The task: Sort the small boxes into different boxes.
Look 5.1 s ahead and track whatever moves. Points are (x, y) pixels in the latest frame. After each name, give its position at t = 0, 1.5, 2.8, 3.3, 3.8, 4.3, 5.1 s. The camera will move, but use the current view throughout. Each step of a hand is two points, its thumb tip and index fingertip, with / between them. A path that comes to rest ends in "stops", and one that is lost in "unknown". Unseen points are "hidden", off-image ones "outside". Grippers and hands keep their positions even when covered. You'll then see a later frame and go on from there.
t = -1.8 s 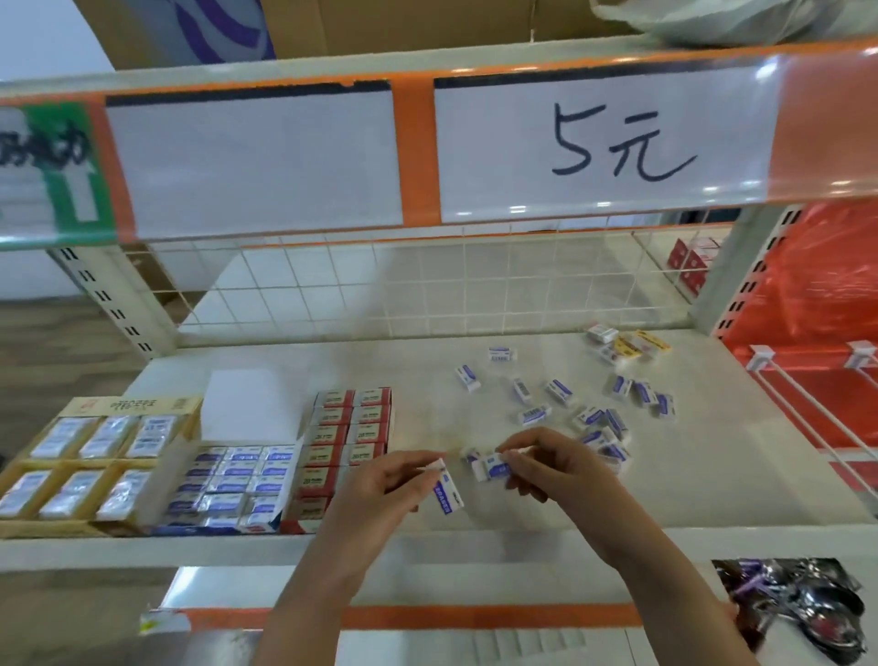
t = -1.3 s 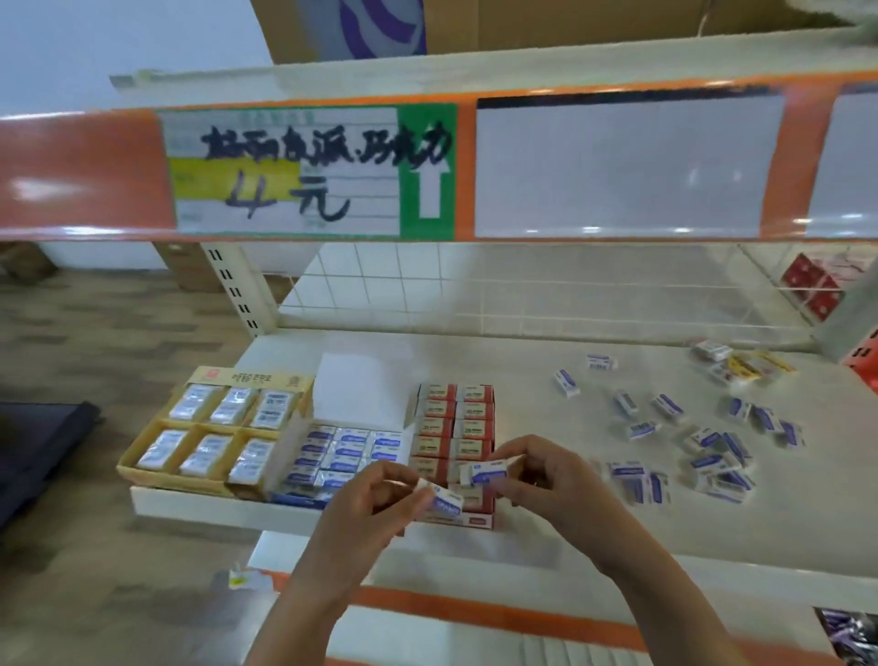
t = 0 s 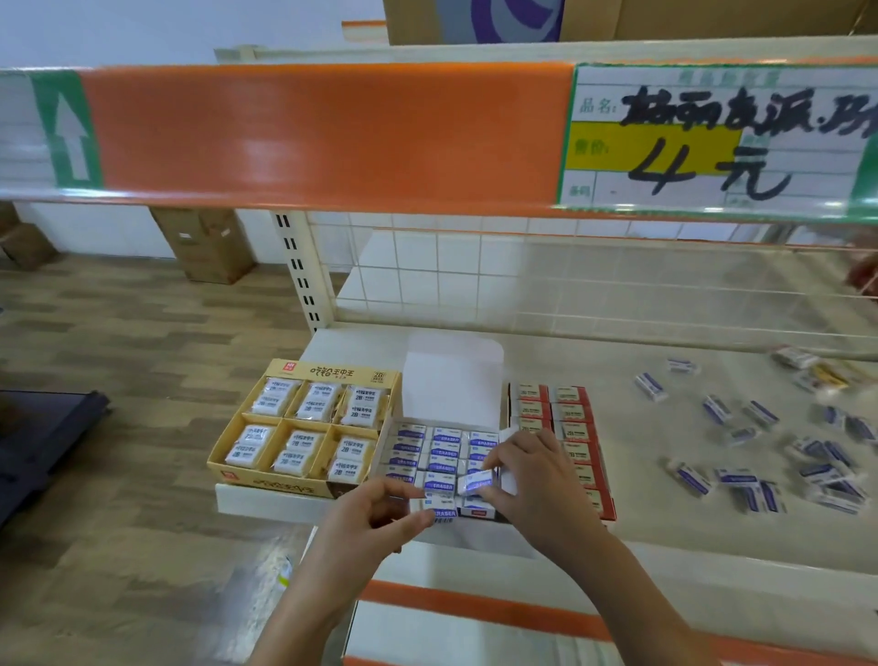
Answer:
small blue-and-white eraser box: (439, 507) (470, 497) hidden hidden hidden hidden hidden
small blue-and-white eraser box: (742, 435) (742, 435) (742, 435) (743, 436) (744, 436) (739, 434) (760, 455)
left hand: (430, 510)/(422, 498) (465, 484)/(458, 464) (506, 440)/(505, 424) (772, 422)/(754, 410) (764, 427)/(746, 410) (767, 424)/(744, 419) (768, 447)/(759, 450)
right hand: (471, 473)/(476, 452) (499, 469)/(500, 440) (534, 462)/(532, 428) (759, 445)/(749, 417) (837, 481)/(819, 453) (819, 461)/(807, 446) (813, 472)/(811, 455)

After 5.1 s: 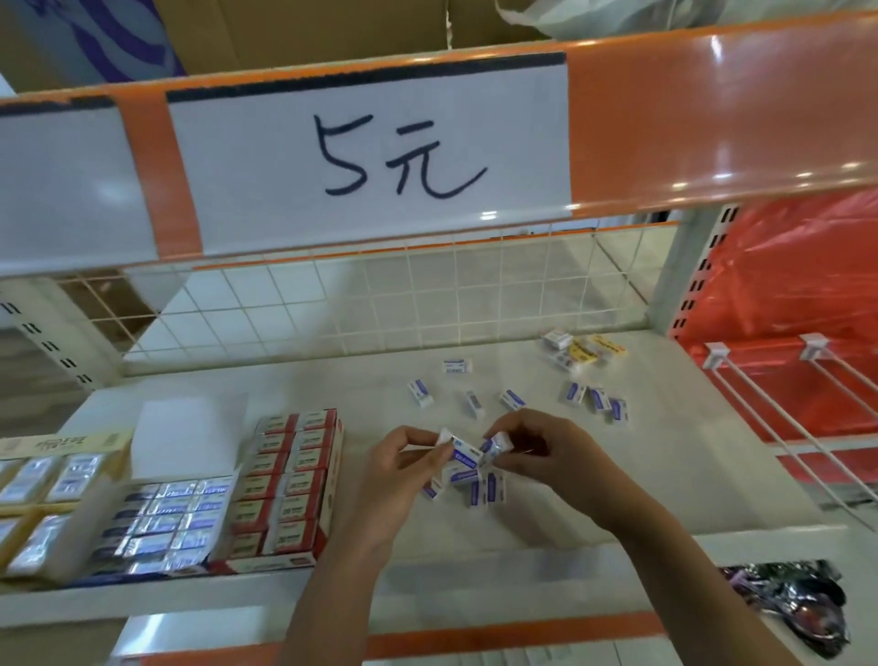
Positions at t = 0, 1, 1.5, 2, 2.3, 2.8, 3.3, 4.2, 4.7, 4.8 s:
small blue-and-white eraser box: (461, 450) (242, 499) (104, 542) (39, 565) (24, 579) (37, 576) (51, 563) (76, 565) (84, 568) (91, 565)
small blue-and-white eraser box: (495, 445) (284, 488) (169, 515) (118, 556) (124, 562) stops
left hand: (450, 444)/(446, 447) (226, 488)/(234, 464) (82, 536)/(96, 513) (11, 571)/(18, 558) outside (22, 575)/(15, 565) (68, 545)/(71, 523) (81, 559)/(96, 523) (81, 550)/(115, 519) (84, 554)/(116, 522)
right hand: (491, 460)/(484, 444) (286, 488)/(278, 465) (178, 520)/(169, 494) (107, 557)/(123, 529) (115, 563)/(137, 533) (130, 548)/(153, 550) (119, 558)/(142, 554) (114, 573)/(132, 555) (124, 567)/(132, 549) (124, 567)/(132, 549)

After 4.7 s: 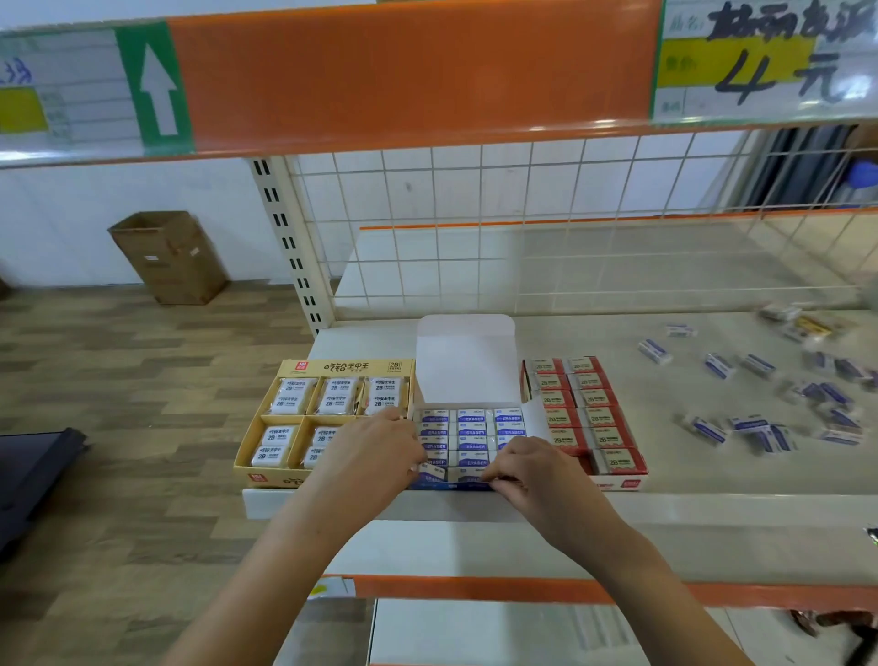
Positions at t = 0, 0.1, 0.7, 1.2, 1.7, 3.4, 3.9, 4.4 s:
left hand: (437, 454)/(439, 433) (433, 459)/(437, 436) (425, 451)/(432, 447) (423, 455)/(433, 444) (419, 449)/(424, 444) (805, 333)/(778, 330) (782, 303)/(774, 305) (796, 310)/(801, 304)
right hand: (480, 471)/(466, 460) (480, 471)/(466, 460) (479, 473)/(465, 457) (479, 471)/(466, 457) (481, 472)/(468, 456) (865, 353)/(854, 343) (866, 329)/(850, 305) (851, 329)/(839, 315)

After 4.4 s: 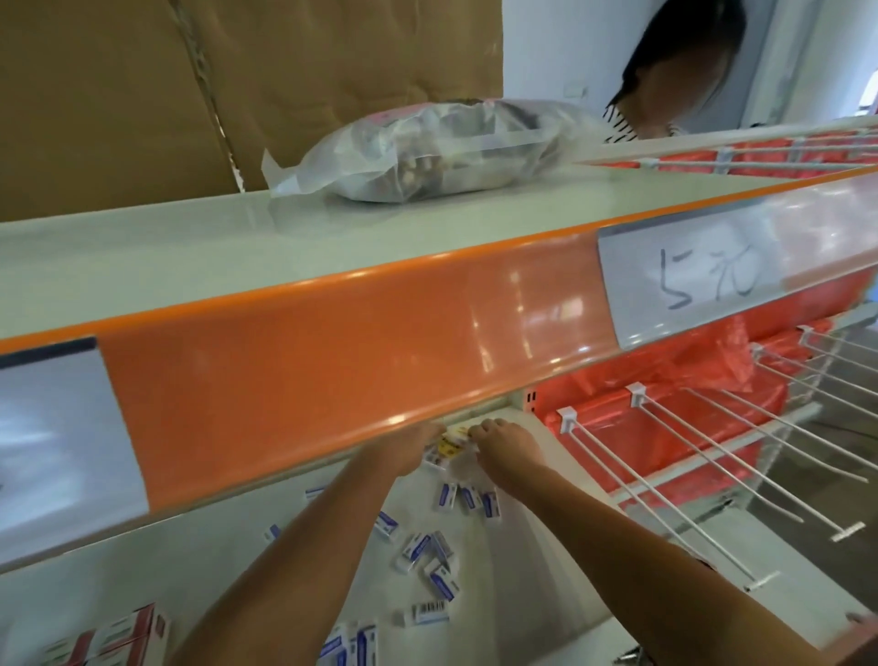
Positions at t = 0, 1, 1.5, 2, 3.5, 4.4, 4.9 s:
small red-and-white eraser box: hidden hidden hidden (410, 452) outside outside outside
wrapped white-and-yellow eraser pack: (468, 430) (479, 447) (468, 440) (456, 433) outside outside outside
right hand: (477, 443)/(472, 427) (476, 448)/(471, 431) (470, 445)/(471, 437) (462, 440)/(463, 439) outside outside outside

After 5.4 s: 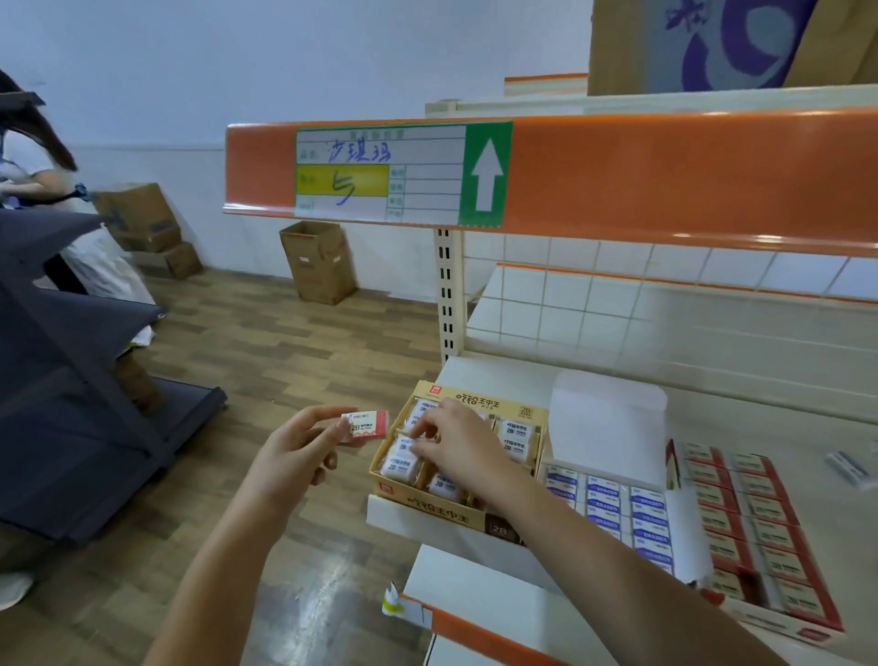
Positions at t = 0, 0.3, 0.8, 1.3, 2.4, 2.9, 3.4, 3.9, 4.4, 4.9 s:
small red-and-white eraser box: (364, 424) (441, 429) (698, 492) (863, 572) (835, 583) (793, 581) outside stops
left hand: (347, 422)/(358, 411) (424, 439)/(433, 419) (642, 494)/(651, 474) (784, 577)/(793, 549) (752, 588)/(717, 581) (715, 638)/(728, 593) (797, 601)/(790, 569) outside outside outside
right hand: (408, 437)/(410, 428) (457, 436)/(455, 425) (699, 500)/(690, 481) (821, 585)/(817, 566) (807, 573)/(797, 548) (806, 581)/(793, 543) (875, 589)/(861, 553) outside outside outside

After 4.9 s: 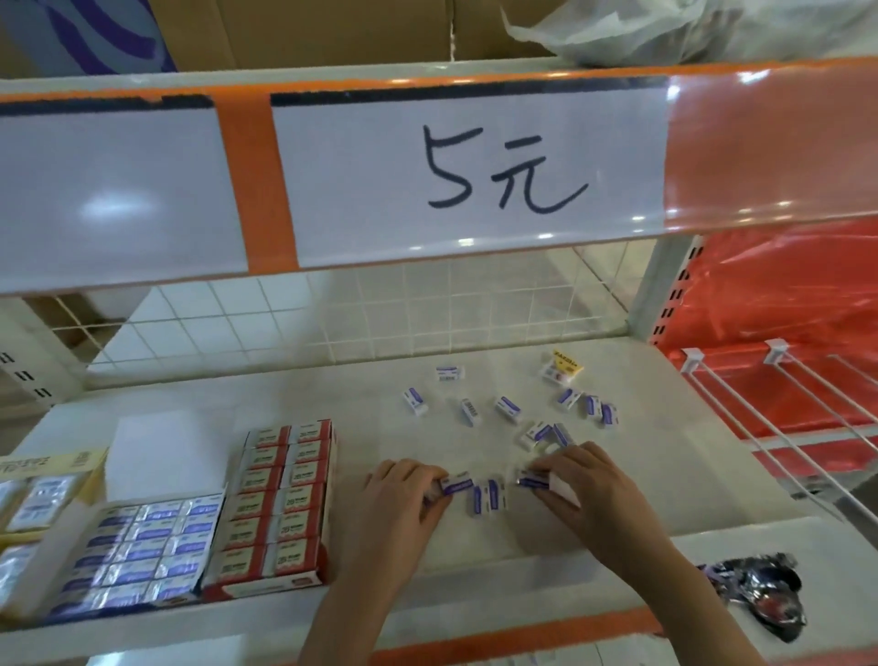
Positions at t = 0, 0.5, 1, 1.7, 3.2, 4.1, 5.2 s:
small blue-and-white eraser box: (456, 483) (348, 525) (182, 567) (90, 526) (112, 508) hidden hidden
small blue-and-white eraser box: (532, 479) (392, 499) (237, 531) (136, 503) (157, 505) stops
left hand: (456, 520)/(451, 492) (343, 547)/(335, 521) (170, 594)/(171, 570) (69, 585)/(74, 546) (130, 493)/(156, 468) (136, 496)/(152, 484) (462, 422)/(461, 412)
right hand: (528, 496)/(527, 478) (391, 517)/(388, 496) (238, 541)/(230, 514) (122, 499)/(124, 478) (187, 508)/(201, 481) (197, 520)/(207, 497) (519, 505)/(518, 484)

